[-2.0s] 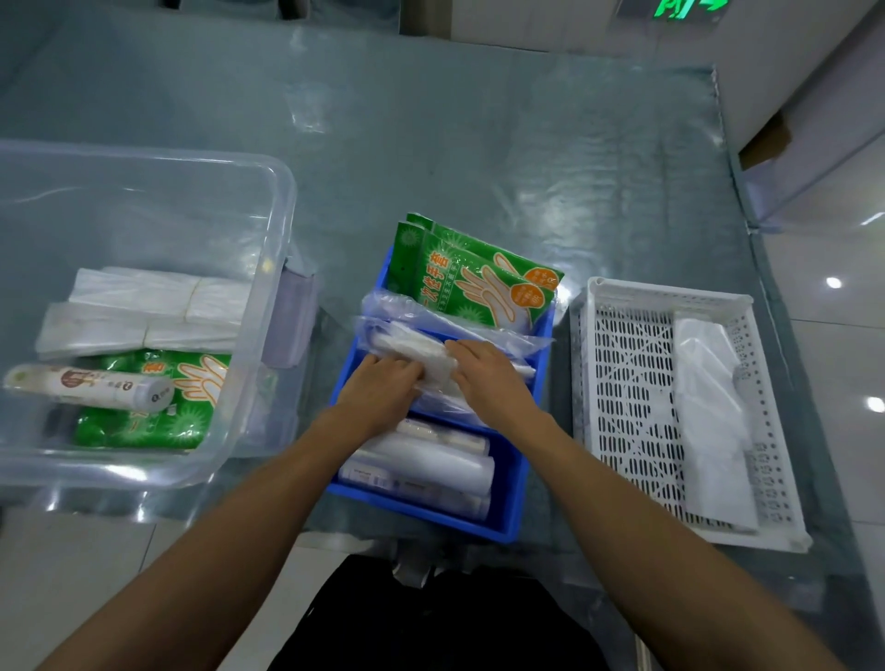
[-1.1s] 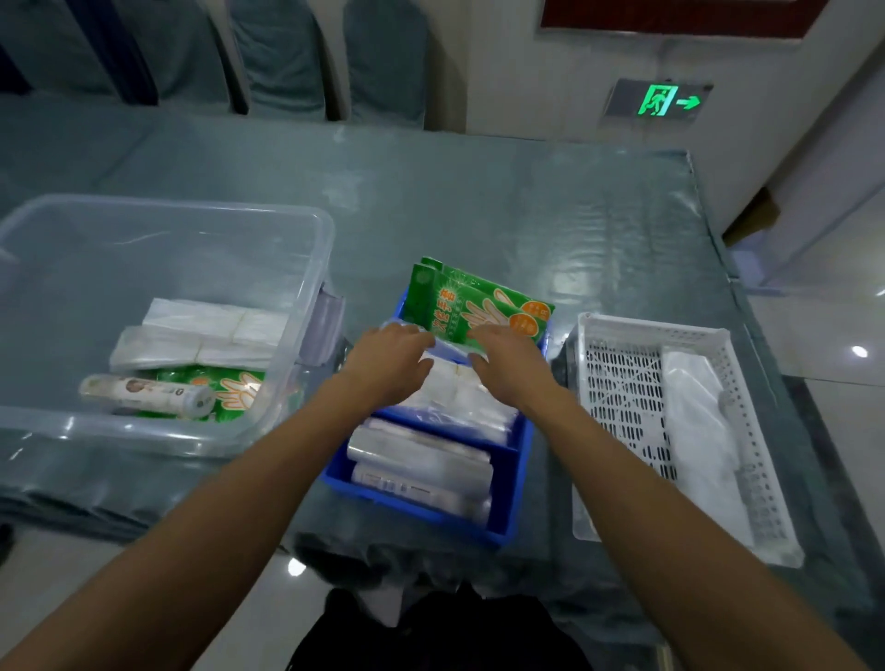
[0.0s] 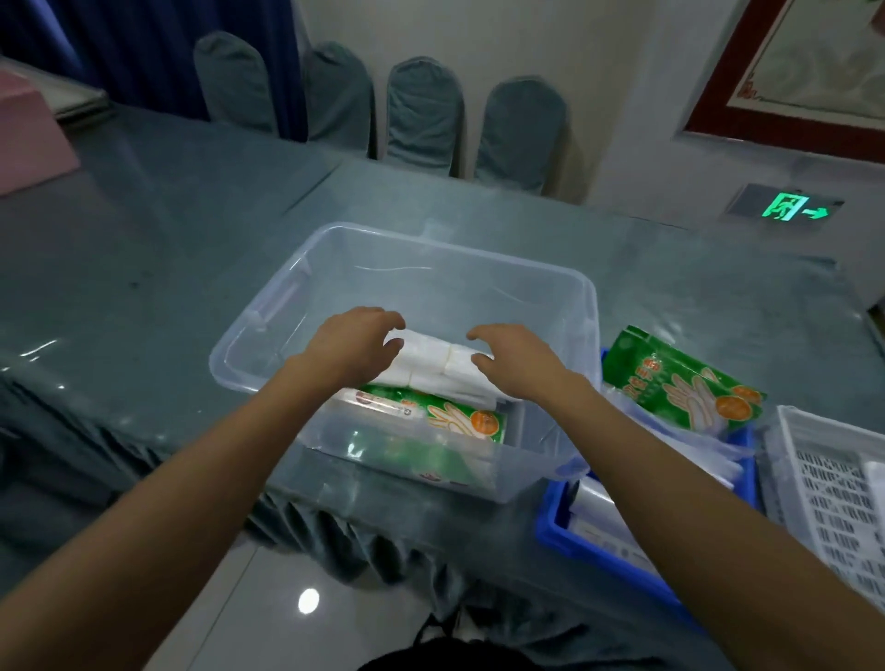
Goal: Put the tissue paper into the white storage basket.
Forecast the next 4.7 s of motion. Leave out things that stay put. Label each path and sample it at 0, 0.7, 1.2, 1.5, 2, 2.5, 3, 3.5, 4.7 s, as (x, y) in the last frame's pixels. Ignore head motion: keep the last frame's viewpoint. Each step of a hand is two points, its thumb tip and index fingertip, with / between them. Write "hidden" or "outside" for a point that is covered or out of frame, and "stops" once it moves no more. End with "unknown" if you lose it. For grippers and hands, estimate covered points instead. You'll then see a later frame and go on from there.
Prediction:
banded white tissue bundle: (440, 354) (425, 342) (427, 332) (435, 319) (431, 290) (419, 272) (407, 260) (408, 260) (674, 157)
banded white tissue bundle: (431, 383) (431, 383) (431, 383) (431, 383) (431, 383) (431, 383) (412, 372) (412, 377) (774, 233)
left hand: (400, 337)/(401, 324) (387, 315)/(389, 311) (379, 306)/(385, 305) (378, 289)/(372, 300) (415, 311)/(416, 303) (405, 279)/(402, 269) (387, 273)/(377, 265) (387, 272)/(384, 260) (632, 169)/(624, 156)
right hand: (476, 354)/(472, 332) (441, 373)/(448, 351) (462, 346)/(454, 339) (469, 327)/(467, 324) (449, 301)/(445, 293) (427, 283)/(426, 273) (406, 358)/(411, 341) (408, 374)/(416, 363) (771, 236)/(791, 266)

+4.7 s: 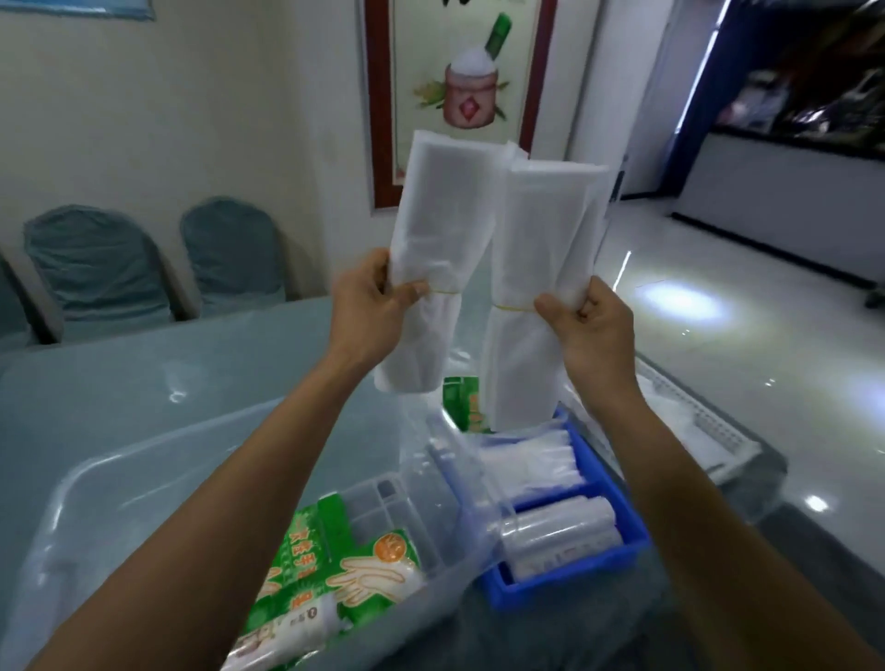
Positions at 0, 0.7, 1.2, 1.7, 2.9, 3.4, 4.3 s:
banded white tissue bundle: (438, 263) (654, 370) (614, 410) (595, 442) (549, 448) (557, 444) (567, 453)
banded white tissue bundle: (536, 297) (855, 423) (780, 408) (722, 383) (659, 413) stops
folded white tissue bundle: (678, 415) (678, 415) (678, 415) (678, 415) (678, 415) (678, 415) (685, 383)
left hand: (422, 285)/(406, 275) (719, 378)/(711, 362) (665, 391)/(649, 388) (643, 405)/(631, 400) (650, 433)/(635, 420) (658, 426)/(639, 407) (667, 429)/(656, 407)
right hand: (538, 301)/(557, 313) (862, 414)/(875, 421) (784, 395)/(786, 386) (720, 366)/(722, 371) (659, 390)/(653, 388) (676, 402)/(663, 390) (695, 391)/(682, 386)

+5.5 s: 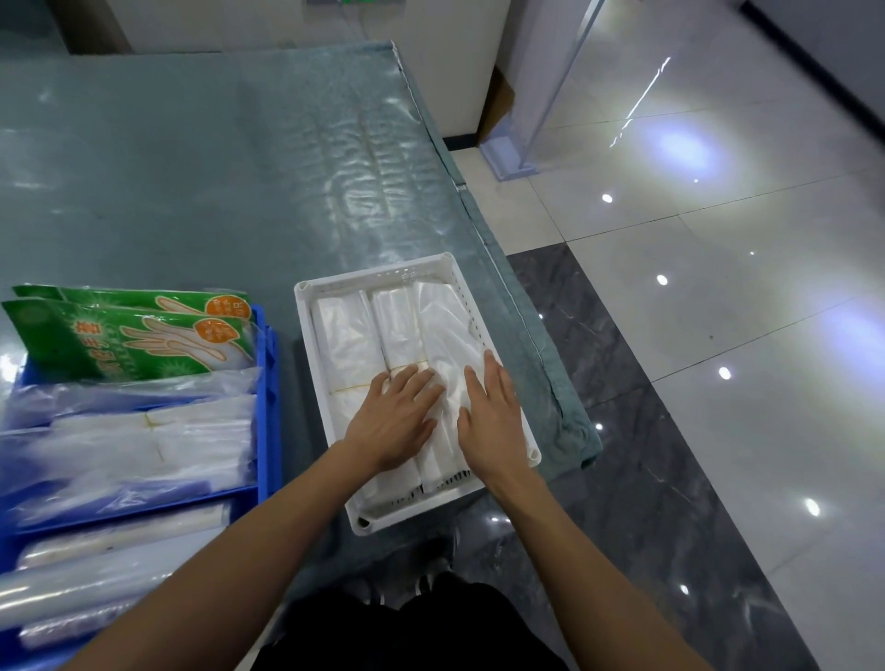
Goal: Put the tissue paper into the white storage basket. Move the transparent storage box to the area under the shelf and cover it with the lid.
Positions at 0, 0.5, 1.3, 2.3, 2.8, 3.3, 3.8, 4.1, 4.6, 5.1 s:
left hand: (432, 420)/(436, 386) (422, 427)/(426, 390) (213, 455)/(193, 416) outside unknown
right hand: (466, 404)/(471, 364) (455, 394)/(466, 370) (303, 396)/(293, 378) outside outside outside outside outside outside outside

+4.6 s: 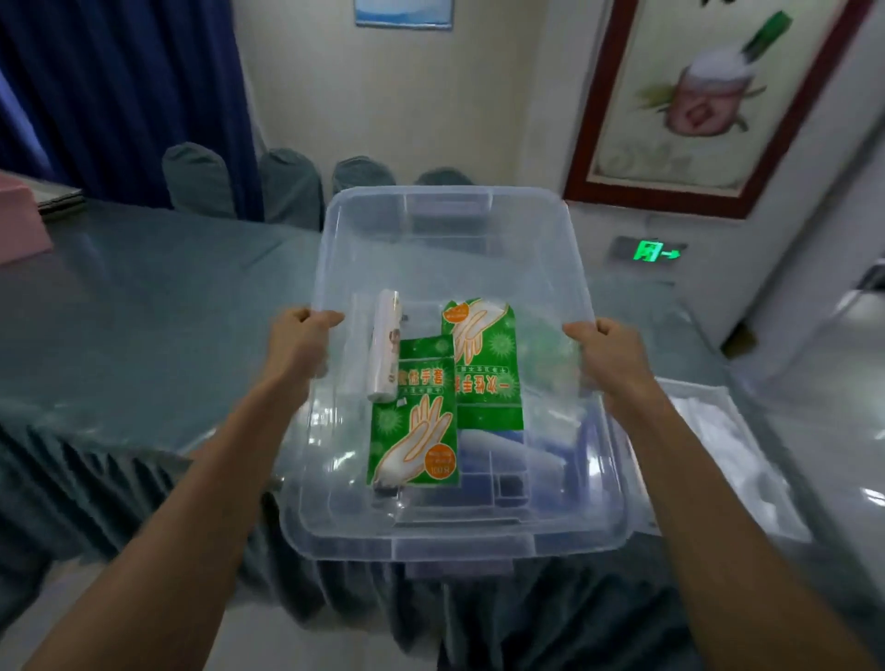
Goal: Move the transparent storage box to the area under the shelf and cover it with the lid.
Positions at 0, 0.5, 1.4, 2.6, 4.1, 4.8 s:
transparent storage box: (454, 380) (850, 552) outside outside outside outside
left hand: (339, 317)/(324, 327) (793, 434)/(785, 448) outside outside outside outside
right hand: (562, 323)/(576, 339) outside outside outside outside outside

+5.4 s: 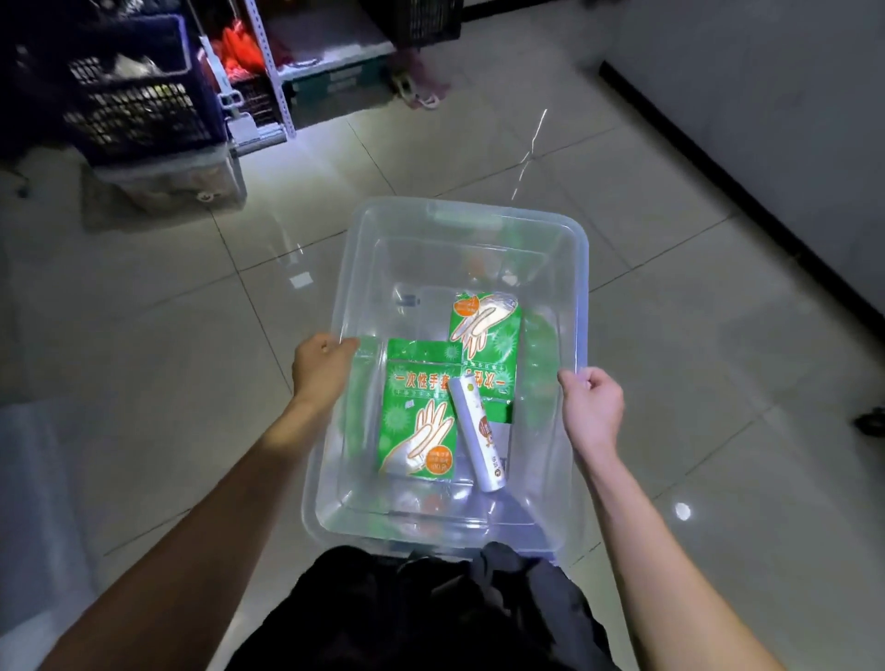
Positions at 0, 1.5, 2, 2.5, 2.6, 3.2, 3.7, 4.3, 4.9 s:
transparent storage box: (454, 380) (457, 20) outside (374, 45) (372, 59) (381, 112) (382, 119) stops
left hand: (354, 337)/(346, 350) outside outside (328, 18)/(331, 25) (328, 37)/(332, 45) (348, 102)/(341, 109) (354, 111)/(345, 118) (349, 83)/(340, 77) (348, 58)/(341, 54)
right hand: (567, 379)/(578, 390) outside outside (409, 13)/(410, 19) (405, 30)/(406, 31) (410, 82)/(410, 86) (413, 92)/(413, 98) (392, 68)/(387, 66) (376, 57)/(370, 56)

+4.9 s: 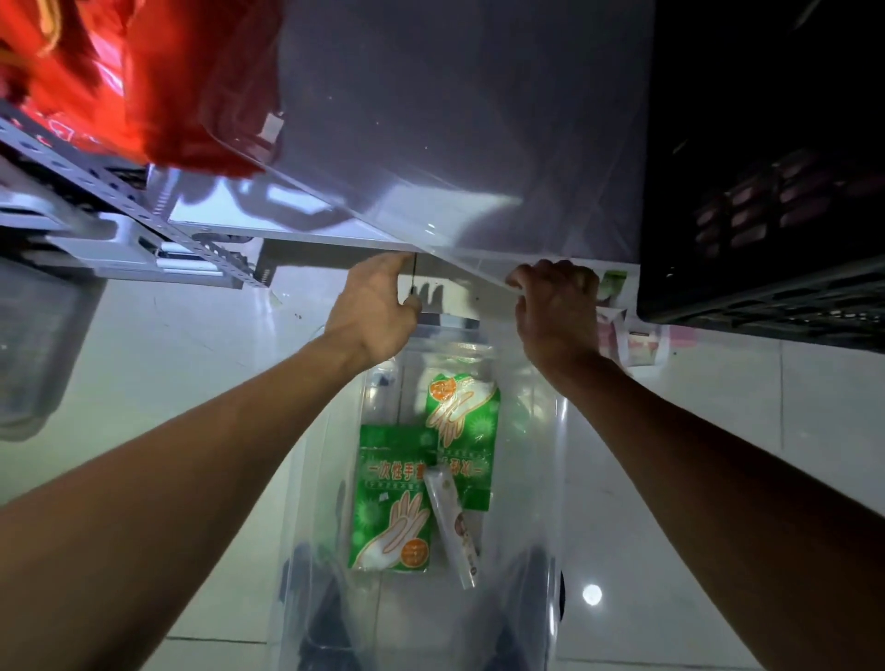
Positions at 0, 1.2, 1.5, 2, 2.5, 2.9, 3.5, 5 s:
transparent box lid: (442, 131) (348, 513) outside outside hidden outside outside (416, 532)
left hand: (416, 292)/(412, 248) (224, 636)/(231, 561) outside outside outside outside outside (290, 624)/(270, 568)
right hand: (534, 307)/(517, 288) (568, 632)/(583, 575) outside outside outside outside outside outside/(563, 645)

